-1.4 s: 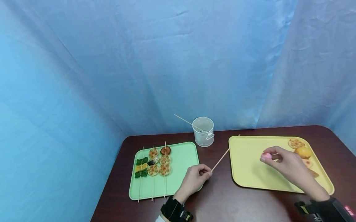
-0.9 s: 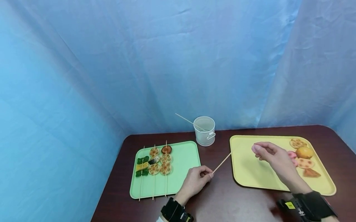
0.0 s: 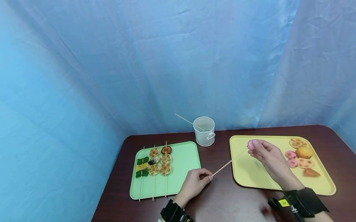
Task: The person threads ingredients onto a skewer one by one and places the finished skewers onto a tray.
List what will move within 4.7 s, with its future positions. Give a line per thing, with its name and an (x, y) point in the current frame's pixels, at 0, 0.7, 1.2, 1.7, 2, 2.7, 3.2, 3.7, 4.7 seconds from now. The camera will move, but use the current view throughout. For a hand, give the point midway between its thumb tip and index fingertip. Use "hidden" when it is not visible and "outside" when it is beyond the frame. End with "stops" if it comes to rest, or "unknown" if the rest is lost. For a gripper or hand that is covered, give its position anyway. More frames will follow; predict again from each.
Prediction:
wooden skewer: (222, 168) (222, 167) (223, 166) (224, 168) (225, 168) (230, 163) (228, 160) (229, 161) (217, 157)
pink meatball: (252, 145) (250, 143) (251, 143) (249, 143) (247, 142) (240, 147) (235, 146) (237, 147) (216, 158)
left hand: (213, 177) (213, 176) (215, 175) (218, 177) (222, 175) (228, 172) (229, 167) (231, 167) (217, 165)
right hand: (252, 143) (248, 141) (248, 142) (246, 143) (245, 142) (237, 147) (235, 144) (234, 146) (255, 145)

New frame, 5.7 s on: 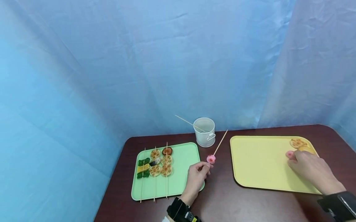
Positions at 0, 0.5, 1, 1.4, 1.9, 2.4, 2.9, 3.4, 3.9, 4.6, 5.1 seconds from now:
wooden skewer: (212, 158) (211, 159) (212, 159) (214, 162) (216, 164) (220, 166) (222, 169) (222, 169) (222, 169) stops
pink meatball: (211, 159) (211, 160) (211, 161) (213, 164) (215, 166) (218, 168) (220, 172) (219, 172) (220, 172) stops
pink meatball: (291, 161) (290, 160) (278, 154) (268, 150) (253, 146) (250, 143) (248, 142) (245, 142) (244, 143) (242, 147) (236, 154)
left hand: (212, 166) (212, 166) (213, 168) (214, 170) (215, 173) (217, 175) (218, 178) (219, 179) (219, 178) (221, 177) (222, 178)
right hand: (295, 159) (292, 157) (274, 154) (265, 149) (254, 142) (250, 140) (248, 139) (245, 140) (245, 139) (241, 145) (236, 152)

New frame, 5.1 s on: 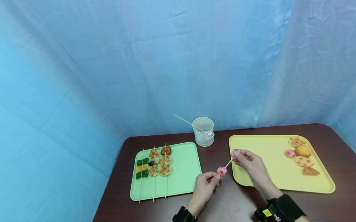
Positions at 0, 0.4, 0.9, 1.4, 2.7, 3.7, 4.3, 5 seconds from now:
wooden skewer: (224, 168) (223, 166) (224, 167) (218, 166) (214, 164) (214, 165) (216, 166) (216, 168)
pink meatball: (222, 171) (222, 169) (222, 170) (216, 168) (211, 167) (213, 167) (214, 168) (214, 170)
pink meatball: (235, 154) (228, 159) (229, 160) (222, 159) (218, 158) (219, 158) (220, 159) (220, 162)
pink meatball: (290, 154) (290, 154) (290, 154) (290, 154) hidden (277, 149) (261, 153) (246, 151)
left hand: (222, 177) (222, 175) (223, 176) (217, 174) (212, 174) (213, 174) stops
right hand: (235, 151) (227, 157) (228, 157) (249, 147) (285, 150) (273, 149) (257, 150) (247, 147)

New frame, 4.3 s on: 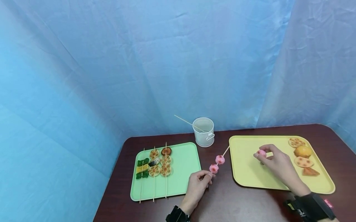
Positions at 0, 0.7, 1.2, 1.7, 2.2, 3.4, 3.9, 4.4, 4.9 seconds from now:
wooden skewer: (216, 166) (216, 168) (220, 172) (221, 172) (221, 172) (222, 167) (219, 168) (204, 164) (182, 167)
pink meatball: (214, 168) (214, 171) (217, 174) (218, 175) (218, 175) (219, 169) (217, 170) (202, 167) (182, 166)
pink meatball: (220, 160) (220, 162) (225, 166) (226, 167) (226, 166) (227, 161) (223, 161) (207, 157) (183, 156)
pink meatball: (261, 154) (246, 151) (247, 148) (246, 148) (247, 147) (233, 153) (228, 152) (211, 148) (184, 148)
left hand: (214, 175) (214, 177) (217, 180) (217, 181) (218, 181) (220, 176) (217, 176) (202, 173) (185, 173)
right hand: (257, 151) (247, 147) (248, 144) (248, 144) (247, 143) (233, 149) (227, 149) (225, 146) (232, 146)

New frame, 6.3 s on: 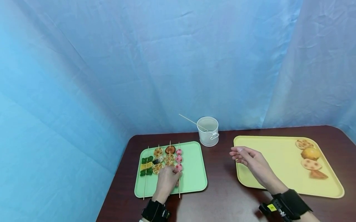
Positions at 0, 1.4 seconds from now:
left hand: (182, 174) (183, 119)
right hand: (234, 149) (251, 157)

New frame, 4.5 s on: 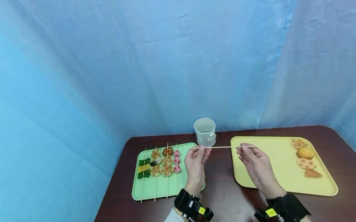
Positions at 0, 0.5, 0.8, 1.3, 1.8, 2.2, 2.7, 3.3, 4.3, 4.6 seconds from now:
wooden skewer: (224, 147) (231, 150) (233, 161) (230, 168) (226, 167) (218, 162) (214, 163) stops
brown triangular food piece: (313, 174) (313, 174) (313, 174) (313, 174) (313, 174) (313, 174) (313, 174) hidden hidden (283, 157)
left hand: (204, 146) (204, 149) (218, 158) (228, 171) (224, 173) (216, 170) (214, 170) stops
right hand: (243, 145) (254, 146) (253, 147) (244, 150) (247, 149) (266, 150) (300, 155) (312, 172) unknown

